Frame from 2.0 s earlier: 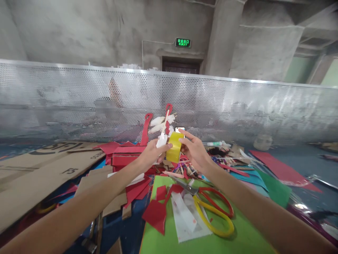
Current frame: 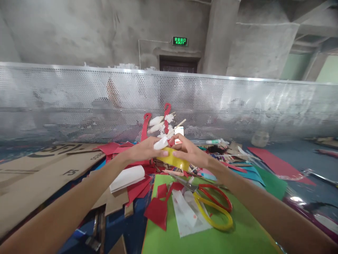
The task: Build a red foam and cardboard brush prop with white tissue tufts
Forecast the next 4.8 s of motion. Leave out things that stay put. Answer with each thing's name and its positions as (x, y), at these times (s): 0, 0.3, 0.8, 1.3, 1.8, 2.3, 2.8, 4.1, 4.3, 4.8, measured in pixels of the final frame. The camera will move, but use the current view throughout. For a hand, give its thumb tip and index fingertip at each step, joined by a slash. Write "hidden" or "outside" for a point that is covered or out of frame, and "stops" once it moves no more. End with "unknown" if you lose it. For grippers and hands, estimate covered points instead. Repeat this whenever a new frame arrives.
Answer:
yellow tape roll: (174, 159) (174, 159) (178, 159) (177, 159) (178, 158) (178, 156) (182, 158) (176, 145) (177, 145) (175, 148)
wooden stick with white tissue tuft: (162, 143) (160, 141) (162, 145) (159, 146) (160, 148) (160, 145) (162, 152) (163, 135) (164, 137) (162, 141)
left hand: (169, 155)/(170, 153) (165, 155)/(168, 150) (170, 157)/(172, 154) (167, 160)/(170, 156) (168, 162)/(171, 158) (168, 159)/(169, 156) (169, 169)/(173, 163) (177, 142)/(171, 149) (177, 143)/(171, 149) (174, 152)/(171, 150)
right hand: (173, 154)/(172, 146) (175, 158)/(169, 145) (180, 157)/(173, 146) (180, 157)/(176, 145) (188, 150)/(181, 143) (186, 138)/(184, 135) (186, 137)/(184, 135) (182, 138)/(176, 128) (178, 139)/(176, 129) (178, 137)/(175, 134)

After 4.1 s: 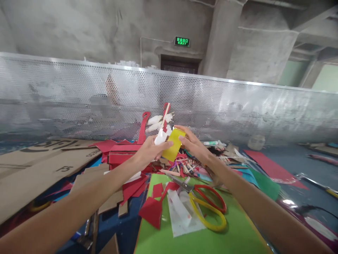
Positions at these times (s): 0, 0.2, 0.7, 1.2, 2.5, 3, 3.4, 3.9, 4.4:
left hand: (175, 142)/(168, 149) (175, 143)/(168, 149) (171, 151)/(169, 149) (172, 145)/(168, 149) (171, 144)/(168, 147) (172, 149)/(172, 145) (170, 147)/(167, 150) (173, 145)/(173, 143) (169, 153)/(172, 140)

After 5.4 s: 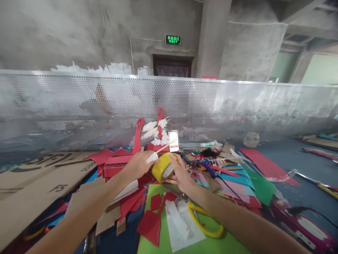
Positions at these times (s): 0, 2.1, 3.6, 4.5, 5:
yellow tape roll: (163, 167) (156, 167) (150, 165) (153, 162) (154, 164)
wooden stick with white tissue tuft: (154, 156) (154, 158) (147, 143) (151, 126) (146, 124)
left hand: (157, 159)/(155, 160) (149, 159)/(153, 157) (144, 149)/(145, 145) (147, 132)/(150, 131) (146, 129)/(148, 128)
right hand: (170, 155)/(170, 156) (160, 154)/(159, 159) (145, 160)/(149, 151) (151, 163)/(157, 148) (155, 162)/(160, 148)

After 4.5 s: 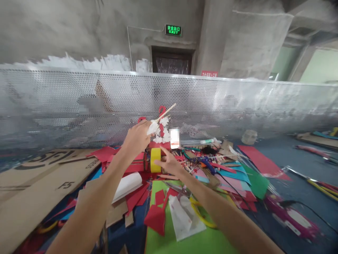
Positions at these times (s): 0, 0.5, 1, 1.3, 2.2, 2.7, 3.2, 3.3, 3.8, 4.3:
yellow tape roll: (156, 160) (157, 161) (155, 167) stops
wooden stick with white tissue tuft: (154, 126) (151, 124) (150, 125) (149, 126) (150, 127) (137, 120) (134, 128) (148, 135) (129, 156) (136, 165)
scissors with red and yellow handles: (196, 205) (196, 205) (200, 210) (200, 188) (176, 162) (196, 163) (207, 195) (219, 214) stops
left hand: (151, 132)/(154, 130) (151, 129)/(152, 129) (149, 132)/(151, 129) (147, 131)/(150, 129) (148, 131)/(152, 131) (147, 121)/(147, 123) (148, 136)/(144, 137) (159, 146)/(155, 146) (147, 158)/(144, 158) (153, 167)/(149, 166)
right hand: (155, 161)/(159, 146) (158, 160)/(162, 147) (203, 210)/(198, 200) (203, 190)/(194, 179) (173, 167)/(170, 157) (191, 170)/(189, 158) (205, 198)/(194, 181) (198, 194)/(189, 174) (170, 193)/(167, 189) (166, 181)/(170, 162)

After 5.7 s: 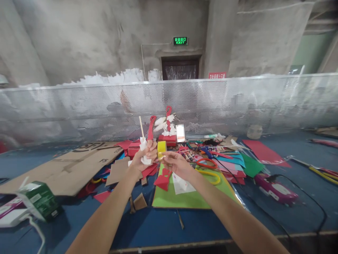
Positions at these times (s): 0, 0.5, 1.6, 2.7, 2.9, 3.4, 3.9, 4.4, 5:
wooden stick with white tissue tuft: (144, 144) (136, 142) (137, 136) (159, 143) (155, 144) (166, 151) (168, 153) (168, 154) (170, 156)
strip of clear tape: (160, 157) (156, 154) (165, 156) (168, 152) (169, 151) (172, 152) (171, 154) hidden hidden
left hand: (151, 150)/(147, 150) (145, 145)/(141, 142) (148, 136)/(146, 137) (167, 146)/(169, 149) (163, 143)/(166, 144) (169, 153)/(167, 154) (170, 156)/(171, 154) (171, 159)/(172, 157) (176, 162)/(173, 162)
right hand: (165, 158)/(164, 155) (167, 159)/(164, 154) (168, 156)/(171, 157) (170, 153)/(172, 155) (174, 150)/(174, 153) (174, 150)/(175, 150) (169, 153)/(171, 152) (169, 154)/(169, 149) (171, 155)/(172, 143)

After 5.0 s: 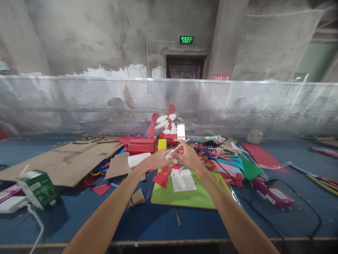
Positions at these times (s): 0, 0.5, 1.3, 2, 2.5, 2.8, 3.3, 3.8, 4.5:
wooden stick with white tissue tuft: (171, 154) (171, 153) (171, 154) (171, 150) (171, 151) (169, 154) (172, 151) (172, 146) (174, 149)
left hand: (177, 160)/(174, 160) (173, 149)/(171, 153) (173, 150)/(170, 157) (171, 144)/(169, 151) (172, 144)/(173, 152) (172, 147)/(174, 158) (176, 155)/(174, 147) (165, 149)/(167, 145) (174, 153)/(174, 150)
right hand: (172, 153)/(173, 141) (173, 150)/(171, 148) (174, 151)/(175, 154) (173, 157)/(171, 141) (175, 153)/(171, 140) (174, 154)/(170, 147) (178, 151)/(179, 149) (183, 145)/(185, 144) (178, 150)/(178, 145)

